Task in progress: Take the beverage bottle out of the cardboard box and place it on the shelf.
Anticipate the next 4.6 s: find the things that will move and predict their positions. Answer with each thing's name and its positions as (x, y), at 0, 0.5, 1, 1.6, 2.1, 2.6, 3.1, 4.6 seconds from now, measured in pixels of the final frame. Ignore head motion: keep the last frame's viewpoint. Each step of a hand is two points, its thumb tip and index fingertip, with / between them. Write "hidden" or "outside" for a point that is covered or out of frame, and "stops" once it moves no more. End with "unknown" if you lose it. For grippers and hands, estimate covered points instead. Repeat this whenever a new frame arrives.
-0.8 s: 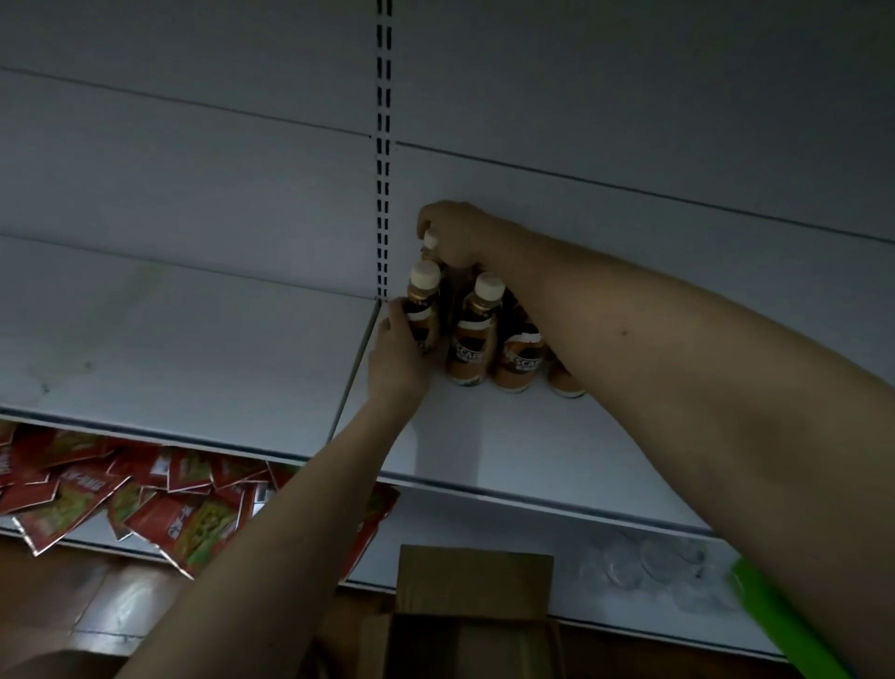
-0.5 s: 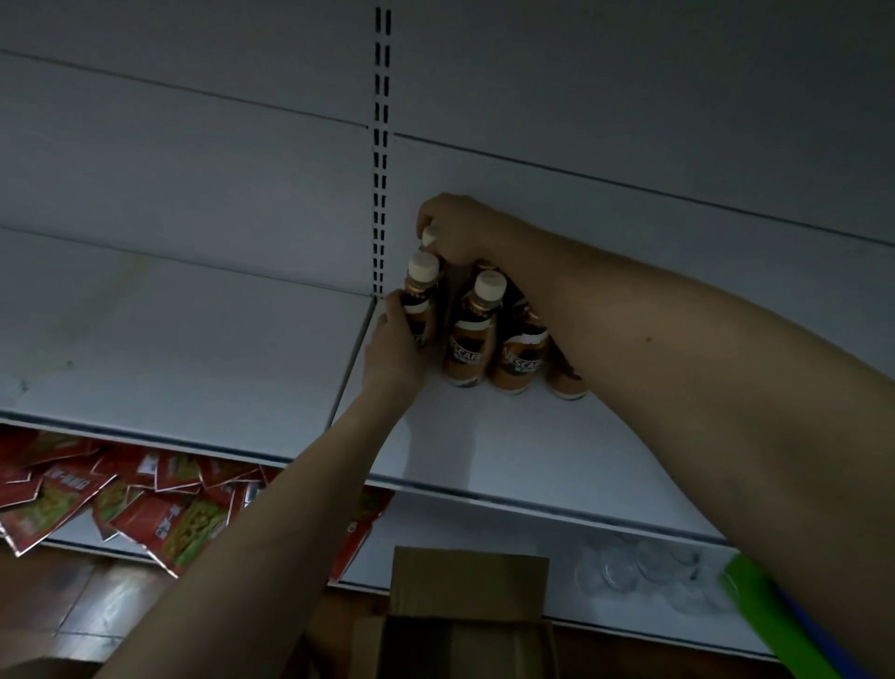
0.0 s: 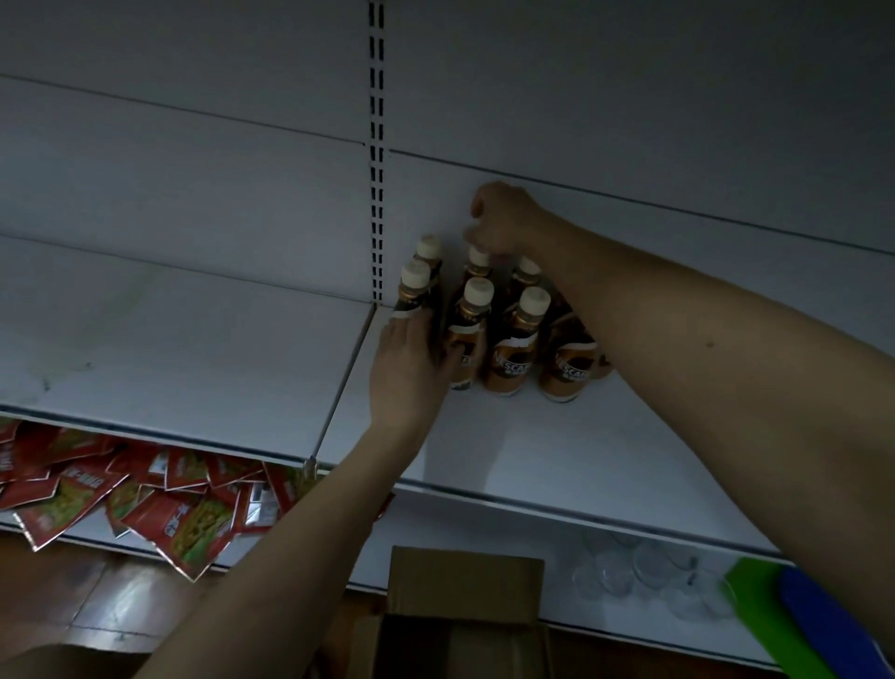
coffee bottle with cream cap: (516, 344) (516, 344) (516, 344) (532, 343) (531, 342) (551, 334) stops
coffee bottle with cream cap: (571, 360) (571, 360) (571, 360) (571, 360) (571, 360) (571, 360) (587, 352) (561, 360)
coffee bottle with cream cap: hidden hidden hidden hidden (597, 313) (597, 313) (603, 294) (576, 300)
left hand: (457, 344)/(436, 326) (472, 332)/(451, 272) (481, 335)/(446, 275) (529, 337)/(527, 270) (512, 335)/(519, 277) (568, 352)/(551, 313) (596, 323)/(593, 272) (562, 346)/(583, 288)
right hand: (469, 229)/(482, 212) (471, 268)/(474, 247) (472, 261)/(476, 249) (529, 274)/(527, 258) (518, 276)/(519, 268) (577, 246)/(574, 232) (582, 288)/(572, 264) (608, 328)/(617, 313)

